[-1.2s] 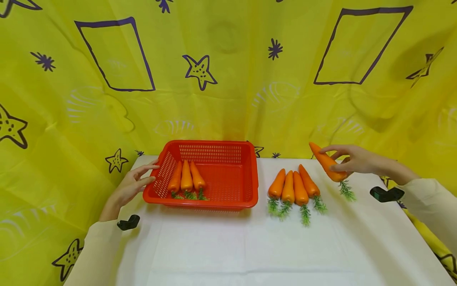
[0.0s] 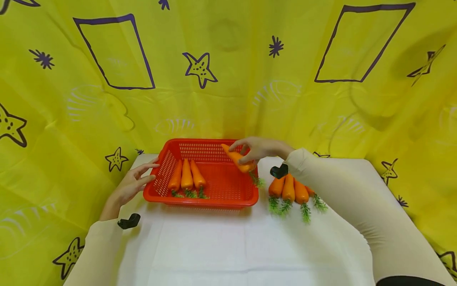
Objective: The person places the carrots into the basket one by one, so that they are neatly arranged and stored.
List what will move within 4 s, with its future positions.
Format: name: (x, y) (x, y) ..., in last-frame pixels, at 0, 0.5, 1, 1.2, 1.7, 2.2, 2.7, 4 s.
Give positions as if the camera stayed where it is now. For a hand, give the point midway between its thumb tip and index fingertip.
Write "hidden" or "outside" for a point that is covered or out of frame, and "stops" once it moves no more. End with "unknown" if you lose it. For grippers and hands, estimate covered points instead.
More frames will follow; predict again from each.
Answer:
orange carrot with green leaves: (238, 159) (216, 167) (208, 172) stops
right hand: (237, 158) (214, 166) (207, 170) (205, 172) (205, 173) (205, 173) (209, 162) (302, 142)

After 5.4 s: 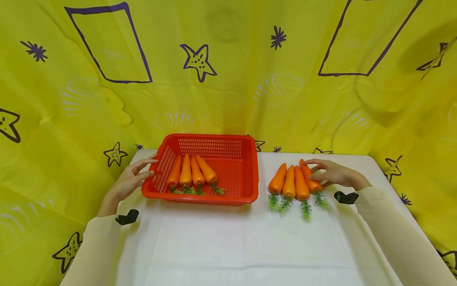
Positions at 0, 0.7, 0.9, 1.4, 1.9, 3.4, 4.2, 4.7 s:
orange carrot with green leaves: (310, 177) (310, 177) (310, 176) (313, 177) (318, 164) (238, 149) (219, 166) (218, 169)
right hand: (310, 171) (309, 172) (310, 172) (311, 170) (317, 157) (236, 142) (217, 160) (216, 166)

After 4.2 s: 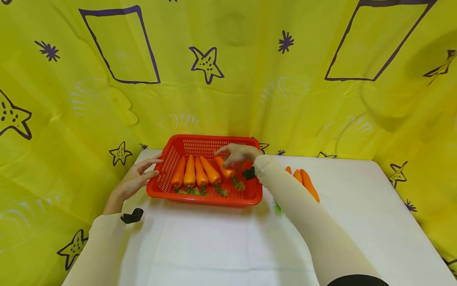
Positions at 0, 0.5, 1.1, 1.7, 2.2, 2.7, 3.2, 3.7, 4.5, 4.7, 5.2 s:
right hand: (221, 161) (220, 167) (220, 168) (220, 166) (226, 157) (251, 151) (297, 157) (323, 162) (314, 171) (314, 175) (310, 183)

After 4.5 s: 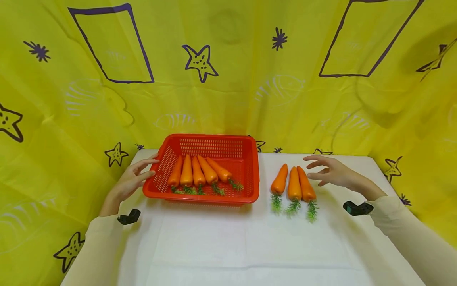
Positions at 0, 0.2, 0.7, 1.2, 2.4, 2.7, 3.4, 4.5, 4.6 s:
orange carrot with green leaves: (306, 184) (306, 184) (306, 184) (307, 185) (319, 171) (324, 161) (296, 150) (198, 160) (195, 161)
right hand: (310, 169) (309, 172) (306, 180) (305, 181) (318, 167) (324, 158) (294, 146) (196, 154) (192, 155)

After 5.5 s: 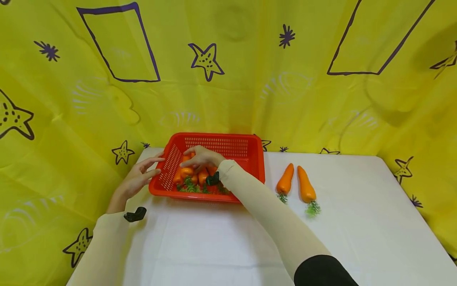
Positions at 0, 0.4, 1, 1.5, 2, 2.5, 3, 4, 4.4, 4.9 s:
right hand: (184, 161) (184, 161) (189, 158) (206, 155) (256, 150) (308, 155) (321, 164) (307, 177) stops

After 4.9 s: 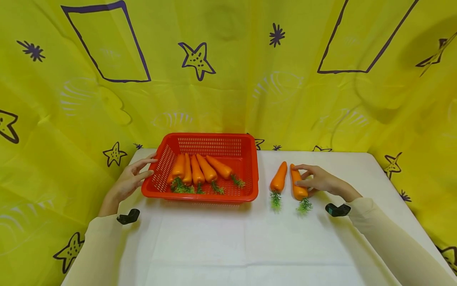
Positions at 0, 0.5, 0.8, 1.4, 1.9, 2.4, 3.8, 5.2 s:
orange carrot with green leaves: (298, 183) (299, 183) (301, 183) (309, 168) (296, 159) (254, 153) (194, 165) (190, 165)
right hand: (298, 177) (298, 177) (299, 176) (307, 161) (293, 153) (252, 145) (192, 158) (195, 156)

